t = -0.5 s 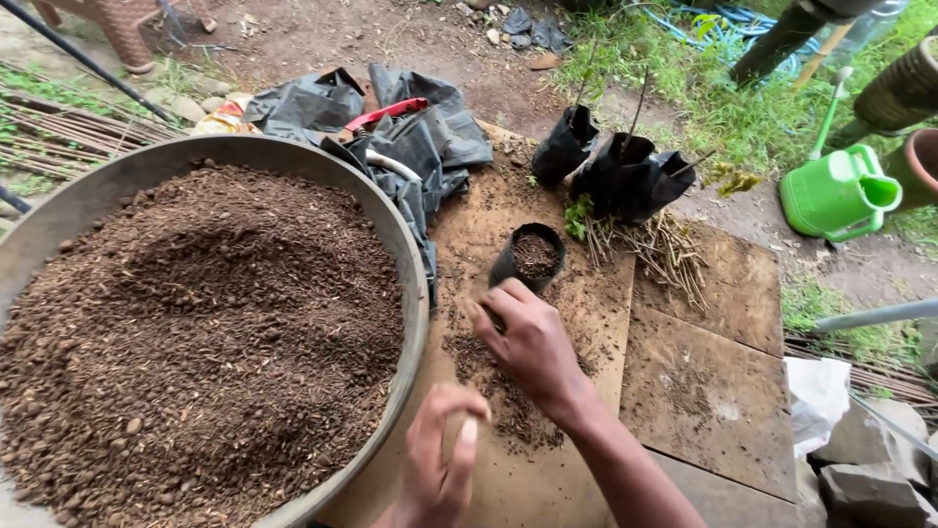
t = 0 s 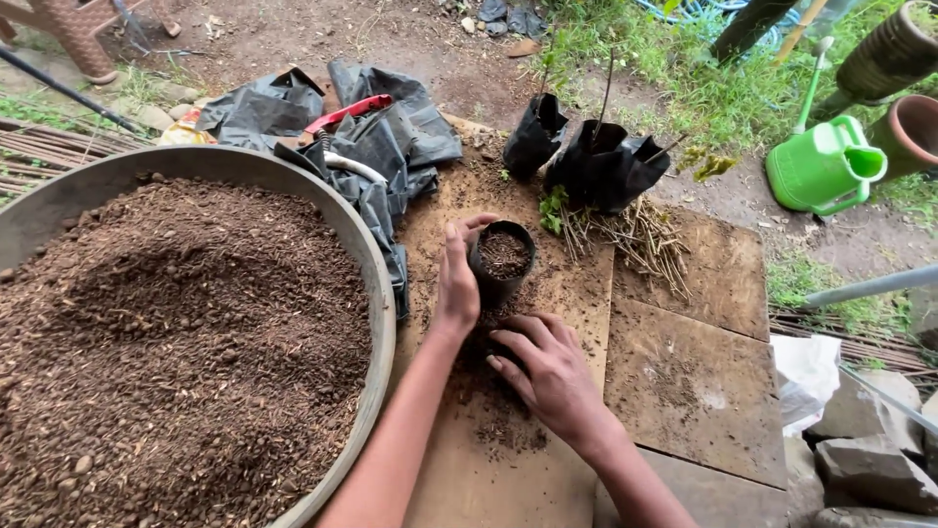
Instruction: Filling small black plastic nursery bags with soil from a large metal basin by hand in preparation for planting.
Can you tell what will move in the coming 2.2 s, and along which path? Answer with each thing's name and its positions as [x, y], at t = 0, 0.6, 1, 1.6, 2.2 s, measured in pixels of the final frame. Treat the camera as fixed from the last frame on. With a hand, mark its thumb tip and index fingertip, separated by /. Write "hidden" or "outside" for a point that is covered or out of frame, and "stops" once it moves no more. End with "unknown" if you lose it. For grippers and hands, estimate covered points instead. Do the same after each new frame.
left hand: [450, 228]/[496, 220] [462, 229]/[513, 235] [459, 237]/[510, 229] [456, 232]/[529, 244] [461, 232]/[521, 242]
right hand: [491, 362]/[492, 332] [501, 371]/[504, 322] [521, 364]/[487, 346] [512, 245]/[507, 231] [515, 277]/[497, 269]

